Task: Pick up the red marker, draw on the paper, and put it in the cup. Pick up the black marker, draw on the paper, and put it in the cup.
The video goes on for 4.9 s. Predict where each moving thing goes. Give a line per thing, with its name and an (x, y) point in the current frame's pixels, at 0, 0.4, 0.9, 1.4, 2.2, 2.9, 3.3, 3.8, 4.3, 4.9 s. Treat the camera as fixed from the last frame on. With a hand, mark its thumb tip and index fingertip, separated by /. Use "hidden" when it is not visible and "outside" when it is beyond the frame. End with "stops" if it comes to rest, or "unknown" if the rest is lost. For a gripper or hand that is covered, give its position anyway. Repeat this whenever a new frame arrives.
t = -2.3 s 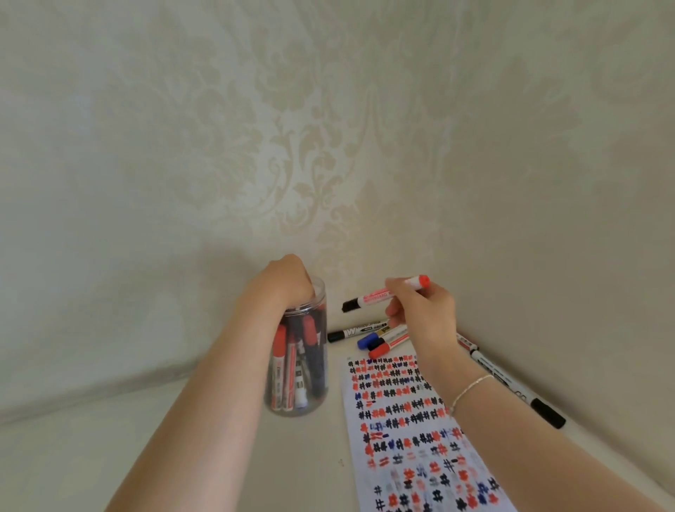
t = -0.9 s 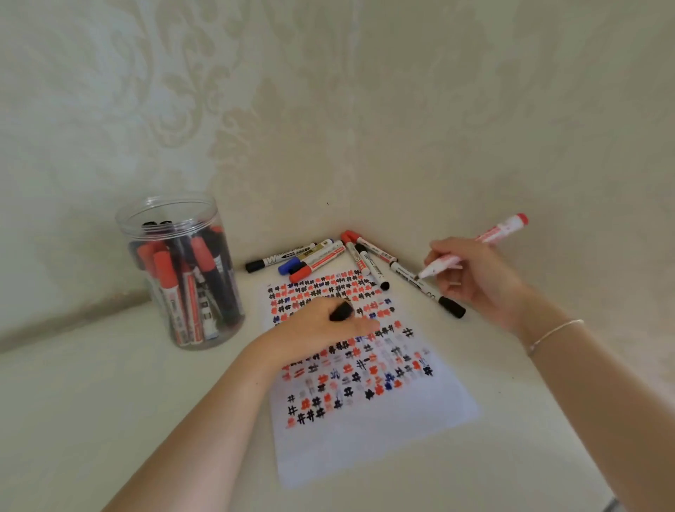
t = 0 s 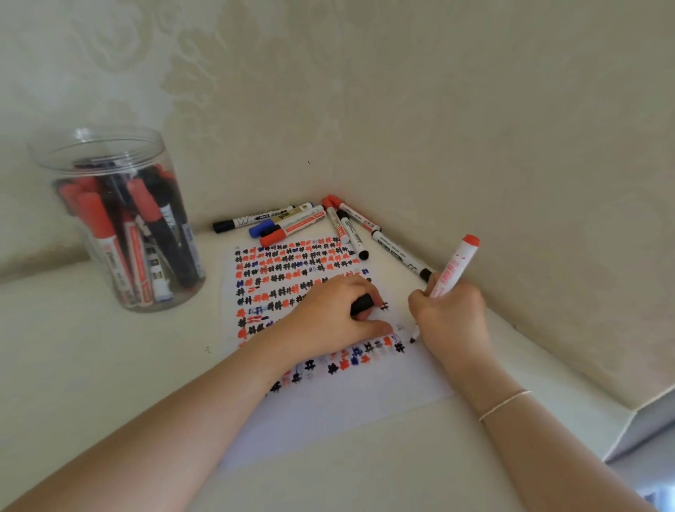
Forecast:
white marker with red end and black cap: (445, 284) (445, 284) (440, 288) (441, 289) (444, 291) (379, 261) (153, 60) (80, 100) (114, 125) (135, 163)
black whiteboard marker with bold lettering: (404, 258) (404, 258) (404, 258) (404, 258) (404, 258) (404, 258) (404, 258) (372, 236) (334, 186) (187, 137)
left hand: (399, 323)/(388, 299) (399, 324)/(388, 302) (398, 323)/(388, 300) (399, 323)/(387, 301) (387, 306)/(381, 305) (343, 225)/(345, 281) (156, 23)/(127, 32) (70, 23)/(44, 41) (130, 85)/(106, 53) (148, 140)/(145, 137)
right hand: (418, 296)/(438, 301) (417, 297)/(435, 303) (413, 302)/(431, 305) (415, 297)/(433, 306) (409, 276)/(419, 291) (369, 248)/(356, 263) (363, 193)/(380, 194) (384, 239)/(380, 227) (351, 216)/(342, 173) (220, 118)/(229, 61)

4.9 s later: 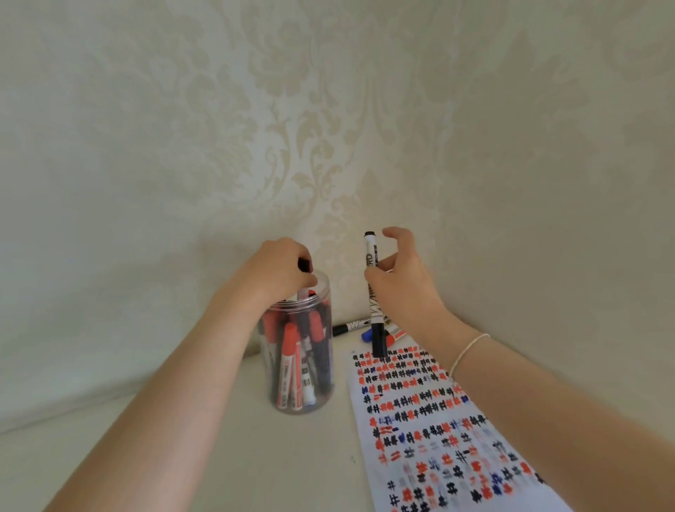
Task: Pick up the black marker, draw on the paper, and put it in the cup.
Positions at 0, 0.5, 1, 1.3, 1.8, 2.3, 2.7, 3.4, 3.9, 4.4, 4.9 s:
white marker with red end and black cap: (304, 293) (312, 296) (298, 284) (279, 261) (270, 245) (299, 291) hidden hidden hidden hidden hidden
black whiteboard marker with bold lettering: (374, 295) (355, 307) (335, 287) (334, 291) (322, 276) (336, 277) (349, 298) (350, 302) (353, 306) (379, 280) (458, 307)
left hand: (315, 277)/(311, 274) (312, 296)/(317, 284) (304, 273)/(301, 262) (274, 225)/(265, 216) (263, 209)/(251, 196) (296, 288)/(300, 273) (302, 283)/(304, 287) (315, 304)/(300, 308) (318, 290)/(311, 295) (346, 249)/(362, 250) (440, 316)/(439, 330)
right hand: (374, 266)/(380, 226) (342, 277)/(334, 262) (321, 284)/(317, 279) (287, 310)/(308, 302) (306, 310)/(316, 282) (331, 289)/(335, 283) (334, 283)/(335, 289) (340, 278)/(340, 275) (345, 279)/(348, 277) (375, 244)/(367, 255) (409, 299)/(430, 304)

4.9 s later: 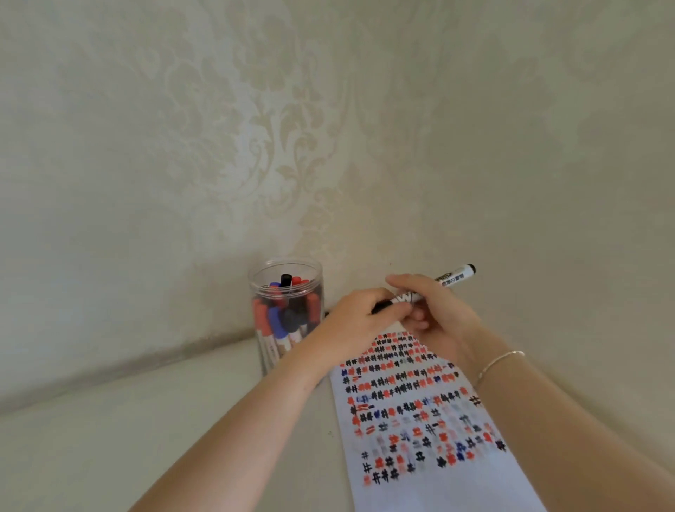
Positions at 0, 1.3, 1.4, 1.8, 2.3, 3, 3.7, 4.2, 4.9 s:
black whiteboard marker with bold lettering: (424, 289) (516, 359) (492, 379) (412, 420) (415, 425) (411, 426) (453, 414) (445, 409) (384, 366)
left hand: (412, 300)/(411, 313) (422, 398)/(406, 393) (407, 405)/(388, 397) (377, 471)/(362, 425) (377, 483)/(362, 424) (378, 482)/(364, 427) (381, 421)/(365, 414) (382, 416)/(392, 414) (365, 346)/(368, 372)
right hand: (384, 285)/(403, 289) (453, 368)/(468, 371) (428, 385)/(442, 394) (380, 435)/(392, 446) (381, 437)/(390, 447) (379, 444)/(391, 456) (397, 387)/(406, 405) (409, 388)/(410, 396) (419, 339)/(422, 361)

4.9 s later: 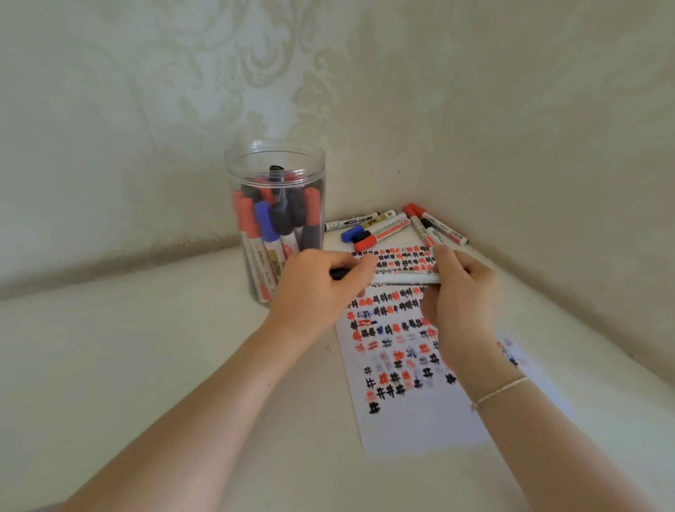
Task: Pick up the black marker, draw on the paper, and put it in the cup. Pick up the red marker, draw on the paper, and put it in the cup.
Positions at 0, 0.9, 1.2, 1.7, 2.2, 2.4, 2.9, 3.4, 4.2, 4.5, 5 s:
black whiteboard marker with bold lettering: (395, 278) (288, 51) (268, 103) hidden hidden hidden hidden hidden hidden hidden hidden
red and white marker with red cap: (382, 234) (382, 233) (384, 234) (364, 199) (400, 258) (424, 239) (425, 232) (481, 248) (441, 340) (446, 339) (442, 342)
left hand: (376, 254)/(378, 283) outside (278, 41)/outside (293, 130)/(291, 164) (390, 203)/(404, 189) (395, 224)/(382, 221) (416, 260)/(420, 289) (389, 291)/(362, 316) (389, 319)/(362, 316) stops
right hand: (437, 250)/(440, 274) (366, 242)/(359, 218) (367, 245)/(356, 224) (356, 181)/(363, 168) (379, 220)/(367, 222) (435, 219)/(420, 225) (374, 238)/(396, 257) (421, 251)/(437, 268) (397, 360)/(417, 377) (401, 359)/(420, 378) (398, 362)/(422, 379)

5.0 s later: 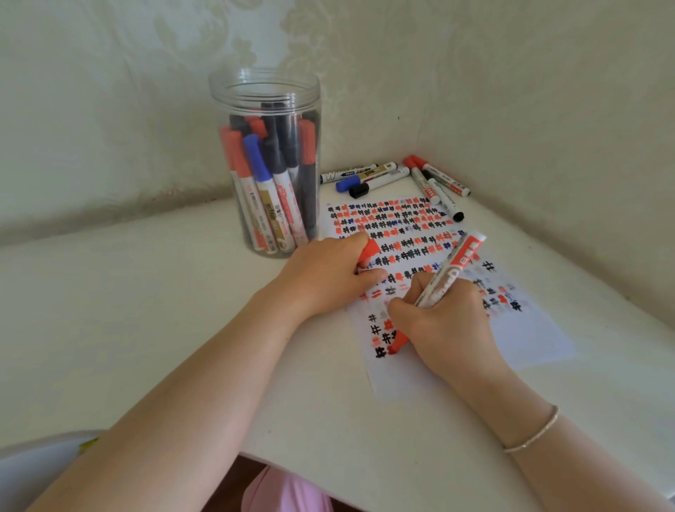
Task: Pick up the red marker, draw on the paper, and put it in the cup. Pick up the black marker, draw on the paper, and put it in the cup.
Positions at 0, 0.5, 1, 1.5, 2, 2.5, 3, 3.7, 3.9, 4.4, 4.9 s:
red and white marker with red cap: (440, 287) (446, 281) (467, 235) (444, 239) (411, 222) (390, 236) outside hidden hidden hidden hidden
mostly plain white marker with black cap: (380, 183) (380, 183) (380, 183) (380, 183) (380, 183) (380, 183) (380, 181) (381, 179) (381, 180) (384, 126) (419, 174)
left hand: (388, 265)/(361, 263) (387, 264)/(364, 269) (391, 246)/(383, 256) (392, 259)/(392, 260) (387, 225)/(384, 258) (361, 209)/(355, 254) outside (306, 66)/(291, 107) (307, 60)/(287, 102) outside (412, 174)/(390, 185)
right hand: (396, 303)/(420, 318) (402, 297)/(418, 310) (430, 209)/(432, 224) (405, 219)/(414, 231) (440, 180)/(434, 213) (417, 209)/(418, 238) (393, 68)/(355, 127) (363, 191)/(354, 169) (366, 186)/(355, 174) (362, 83)/(357, 63) (438, 162)/(440, 164)

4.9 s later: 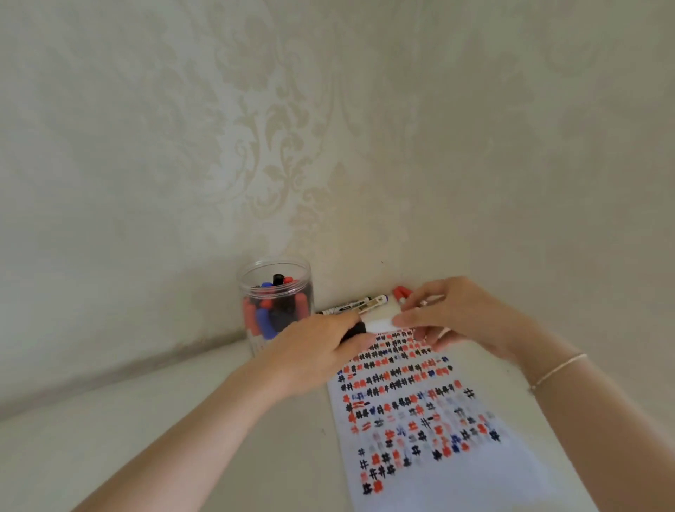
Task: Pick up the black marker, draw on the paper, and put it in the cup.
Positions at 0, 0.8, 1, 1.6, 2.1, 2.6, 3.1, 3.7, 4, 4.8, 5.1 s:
mostly plain white marker with black cap: (390, 323) (482, 331) (437, 396) (424, 419) (422, 417) (421, 419) (423, 418) (444, 368) (431, 374) (379, 366) (351, 302)
left hand: (377, 334)/(365, 337) (395, 391)/(371, 406) (374, 408)/(359, 413) (376, 401)/(357, 409) (375, 401)/(357, 409) (375, 402)/(357, 408) (377, 401)/(357, 407) (380, 392)/(372, 397) (385, 401)/(377, 404) (378, 385)/(365, 399) (345, 301)/(330, 292)
right hand: (394, 325)/(401, 319) (417, 343)/(446, 359) (384, 425)/(412, 421) (380, 436)/(401, 448) (382, 439)/(401, 447) (377, 443)/(397, 452) (385, 444)/(402, 451) (410, 348)/(413, 368) (397, 357)/(404, 372) (383, 338)/(382, 337) (366, 278)/(371, 278)

